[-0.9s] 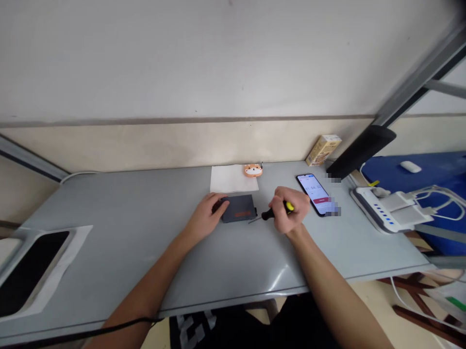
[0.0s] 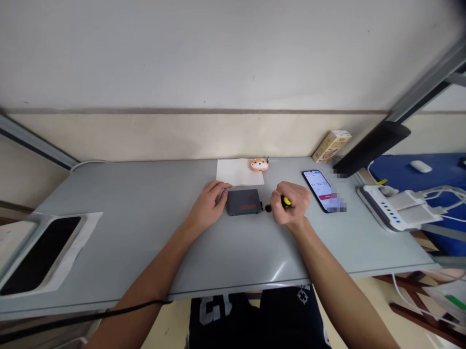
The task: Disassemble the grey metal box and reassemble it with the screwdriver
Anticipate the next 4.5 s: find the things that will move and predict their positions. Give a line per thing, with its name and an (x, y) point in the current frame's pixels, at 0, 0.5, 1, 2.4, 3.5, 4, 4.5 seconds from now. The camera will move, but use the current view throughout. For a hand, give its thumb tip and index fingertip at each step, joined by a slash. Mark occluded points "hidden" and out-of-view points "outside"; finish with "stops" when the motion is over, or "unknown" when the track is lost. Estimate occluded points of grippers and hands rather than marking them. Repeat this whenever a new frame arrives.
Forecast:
black and yellow screwdriver: (270, 207) (272, 207) (270, 208) (273, 186) (280, 181) (283, 183) (278, 187)
left hand: (226, 192)/(232, 189) (229, 196)/(237, 193) (231, 198)/(239, 197) (232, 195)/(234, 197) (238, 203)/(250, 196) (243, 196)/(251, 190) (238, 194)/(249, 193)
right hand: (276, 193)/(287, 207) (277, 193)/(289, 206) (276, 193)/(281, 209) (288, 172)/(280, 183) (295, 167)/(287, 175) (299, 167)/(291, 178) (290, 171)/(288, 184)

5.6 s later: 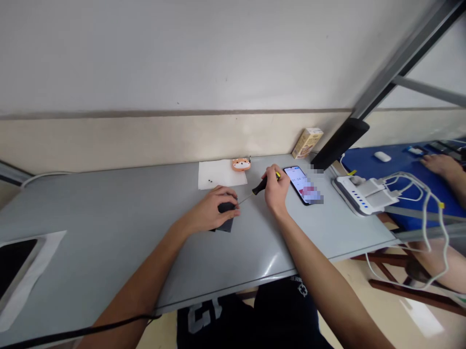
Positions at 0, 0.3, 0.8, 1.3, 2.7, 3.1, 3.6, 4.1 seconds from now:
black and yellow screwdriver: (259, 187) (259, 182) (260, 183) (263, 181) (236, 202) (255, 190) (257, 188) (250, 193)
grey metal box body with circuit board: (224, 217) (220, 216) (221, 214) (221, 215) (227, 204) (223, 204) (225, 204) (227, 204)
grey metal box cover with red lettering: (225, 215) (221, 214) (221, 213) (222, 213) (232, 200) (248, 198) (251, 197) (247, 199)
left hand: (240, 212)/(240, 211) (227, 195)/(229, 200) (213, 182)/(211, 183) (220, 204)/(223, 196) (233, 217)/(227, 196) (222, 217)/(223, 197) (225, 217)/(229, 195) (230, 212)/(231, 203)
right hand: (269, 170)/(266, 181) (272, 168)/(266, 178) (271, 168)/(266, 178) (275, 166)/(270, 176) (242, 190)/(242, 201) (265, 172)/(270, 187) (270, 171)/(269, 187) (256, 179)/(261, 194)

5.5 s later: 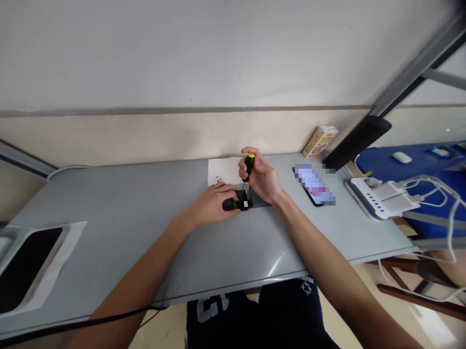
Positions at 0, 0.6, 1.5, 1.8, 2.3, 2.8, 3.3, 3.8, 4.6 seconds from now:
right hand: (254, 152)/(245, 153) (266, 149)/(256, 159) (261, 153)/(256, 157) (264, 154)/(260, 161) (270, 151)/(254, 165) (269, 153)/(254, 168) stops

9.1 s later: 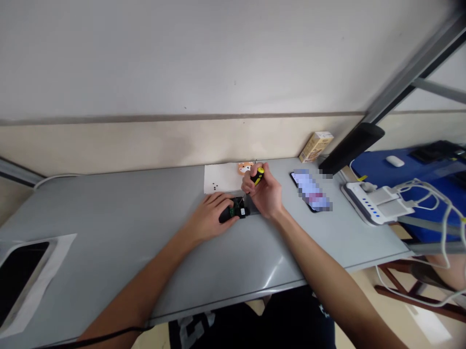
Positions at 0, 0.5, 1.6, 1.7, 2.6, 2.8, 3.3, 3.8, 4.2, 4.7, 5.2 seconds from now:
black and yellow screwdriver: (256, 178) (254, 180) (255, 180) (257, 180) (270, 172) (272, 172) (226, 179) (229, 179) stops
left hand: (236, 216)/(233, 211) (236, 215)/(236, 207) (236, 211)/(236, 207) (236, 210)/(237, 206) (236, 182)/(234, 182) (219, 186)/(218, 191) (217, 200)/(219, 204) stops
right hand: (267, 160)/(255, 177) (267, 161)/(254, 178) (266, 161)/(255, 176) (269, 160)/(256, 176) (278, 155)/(270, 168) (279, 155)/(272, 169) (231, 158)/(227, 173) (237, 158)/(232, 174) stops

